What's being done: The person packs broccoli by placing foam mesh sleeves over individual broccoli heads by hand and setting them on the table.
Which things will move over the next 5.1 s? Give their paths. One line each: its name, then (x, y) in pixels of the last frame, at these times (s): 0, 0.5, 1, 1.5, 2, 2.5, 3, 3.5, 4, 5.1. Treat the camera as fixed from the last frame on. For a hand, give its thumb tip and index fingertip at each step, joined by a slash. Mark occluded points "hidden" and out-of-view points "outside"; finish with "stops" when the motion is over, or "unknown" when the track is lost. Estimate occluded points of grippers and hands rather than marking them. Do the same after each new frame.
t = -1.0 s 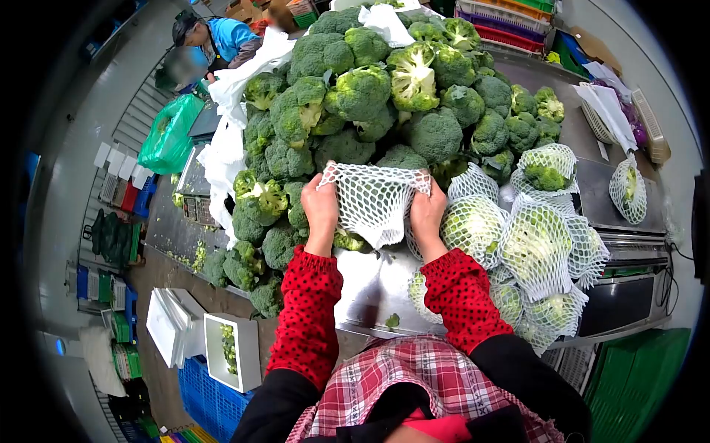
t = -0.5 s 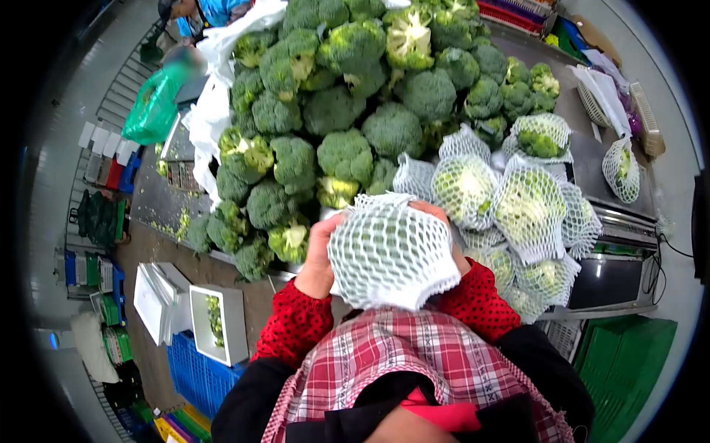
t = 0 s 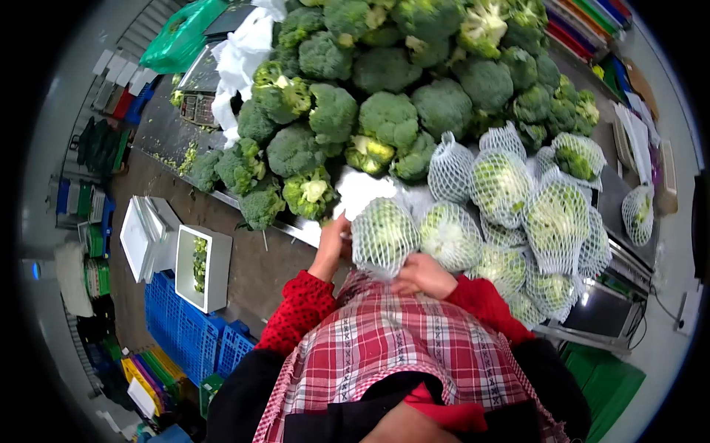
white foam mesh sleeve: (384, 236) (416, 194) (539, 144) stops
broccoli head: (384, 234) (417, 191) (538, 146) stops
white foam mesh sleeve: hidden hidden hidden outside (457, 197) (399, 216) (402, 218) (399, 172) (397, 145) (403, 247)
broccoli head: (388, 119) (388, 119) (388, 119) (388, 119) (388, 119) (388, 119) (388, 119) (388, 119) (398, 133) (401, 250)
left hand: (345, 215)/(352, 218) (403, 196)/(406, 180) (477, 189)/(472, 171) (399, 124)/(393, 101) (417, 188)/(419, 180) (389, 204)/(383, 195) (356, 157)/(362, 165) (364, 154)/(374, 138) (368, 119)/(369, 108) (377, 241)/(395, 239)
right hand: (399, 265)/(390, 264) (435, 211)/(447, 167) (549, 91)/(553, 85) outside (422, 213)/(423, 176) (412, 184)/(406, 190) (423, 167)/(409, 161) (417, 166)/(420, 163) (427, 147)/(432, 127) (436, 251)/(435, 219)

